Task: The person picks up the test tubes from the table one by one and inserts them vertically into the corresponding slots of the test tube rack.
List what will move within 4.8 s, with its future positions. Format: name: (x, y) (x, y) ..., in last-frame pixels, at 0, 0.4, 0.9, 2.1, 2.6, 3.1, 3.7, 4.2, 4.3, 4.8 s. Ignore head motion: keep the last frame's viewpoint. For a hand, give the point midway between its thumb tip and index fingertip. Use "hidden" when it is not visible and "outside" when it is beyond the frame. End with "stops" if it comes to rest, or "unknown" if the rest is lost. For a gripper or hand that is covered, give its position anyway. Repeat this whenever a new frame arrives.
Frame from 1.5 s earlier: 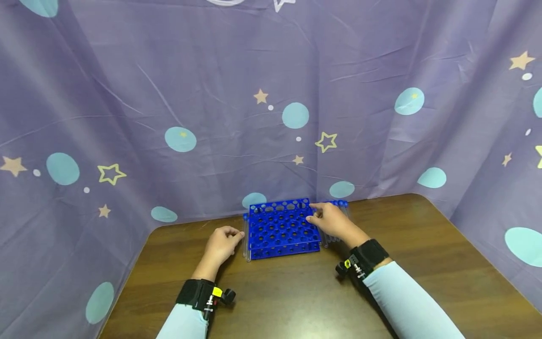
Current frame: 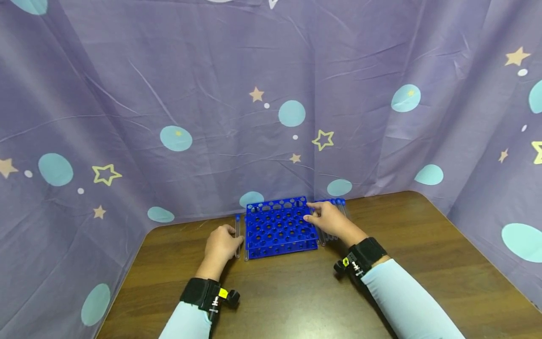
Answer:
clear test tube with blue cap: (238, 236) (237, 236) (236, 236) (227, 217) (224, 209) (231, 196) (237, 189) (244, 196) (244, 197) (248, 201)
left hand: (233, 235) (233, 236) (232, 237) (222, 218) (220, 209) (226, 197) (233, 188) (240, 194) (241, 195) (243, 200)

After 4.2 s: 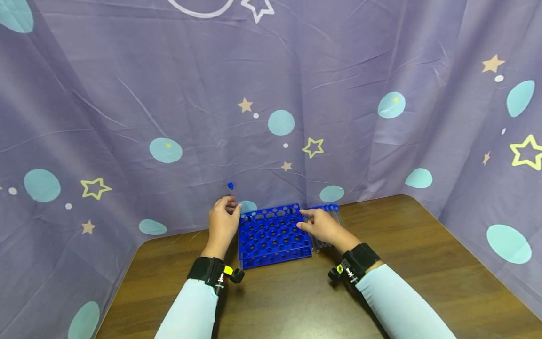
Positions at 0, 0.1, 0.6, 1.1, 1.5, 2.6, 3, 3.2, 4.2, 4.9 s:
left hand: (233, 203) (233, 204) (236, 209) (236, 211) (236, 212) (231, 237) (235, 243) (235, 243) (236, 244) (236, 236)
right hand: (291, 218) (291, 218) (291, 218) (292, 218) (291, 218) (291, 218) (291, 218) (291, 217) (309, 207) (337, 211)

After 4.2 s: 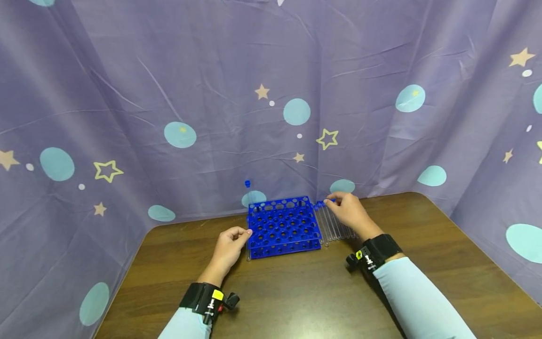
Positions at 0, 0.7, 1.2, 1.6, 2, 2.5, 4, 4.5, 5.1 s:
clear test tube with blue cap: (354, 229) (354, 229) (352, 220) (355, 219) (357, 219) (358, 220) (348, 202) (345, 193) (342, 186)
right hand: (319, 201) (348, 206) (345, 212) (345, 213) (346, 213) (346, 214) (340, 195) (339, 189) (334, 183)

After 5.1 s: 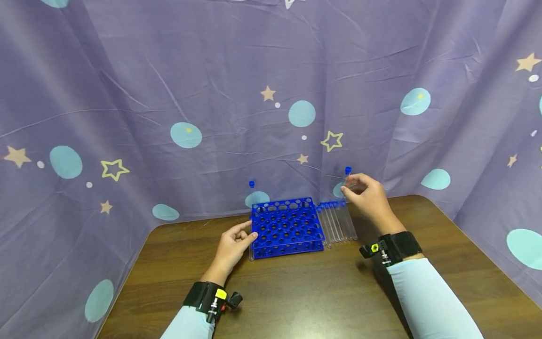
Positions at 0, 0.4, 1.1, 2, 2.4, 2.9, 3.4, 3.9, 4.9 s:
clear test tube with blue cap: (346, 187) (335, 184) (296, 179) (267, 189) (266, 195) (266, 199) stops
right hand: (337, 184) (328, 182) (289, 176) (259, 184) (258, 190) (258, 194) (259, 195) (270, 194) (318, 195)

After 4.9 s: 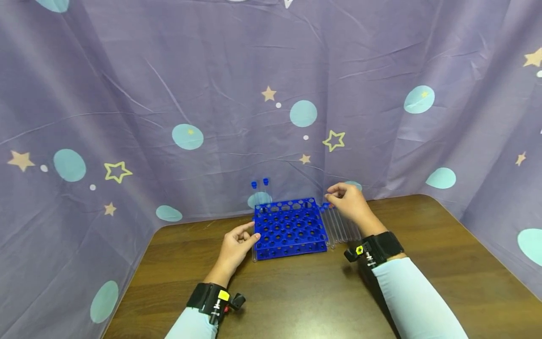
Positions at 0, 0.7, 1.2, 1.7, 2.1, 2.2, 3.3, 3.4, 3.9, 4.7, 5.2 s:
clear test tube with blue cap: (353, 220) (353, 220) (353, 220) (355, 220) (356, 221) (356, 221) (359, 220) (359, 220) (357, 212) (353, 198) (350, 192)
right hand: (320, 195) (343, 202) (346, 209) (345, 212) (346, 213) (346, 213) (348, 217) (350, 217) (347, 206) (348, 192) (346, 186)

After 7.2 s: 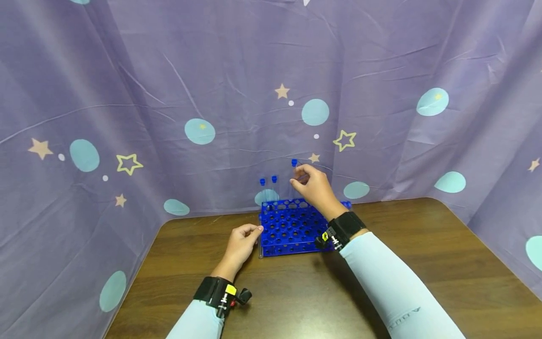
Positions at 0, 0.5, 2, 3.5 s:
clear test tube with blue cap: (293, 182) (288, 186) (286, 198) (286, 198)
right hand: (287, 177) (282, 181) (281, 195) (335, 198)

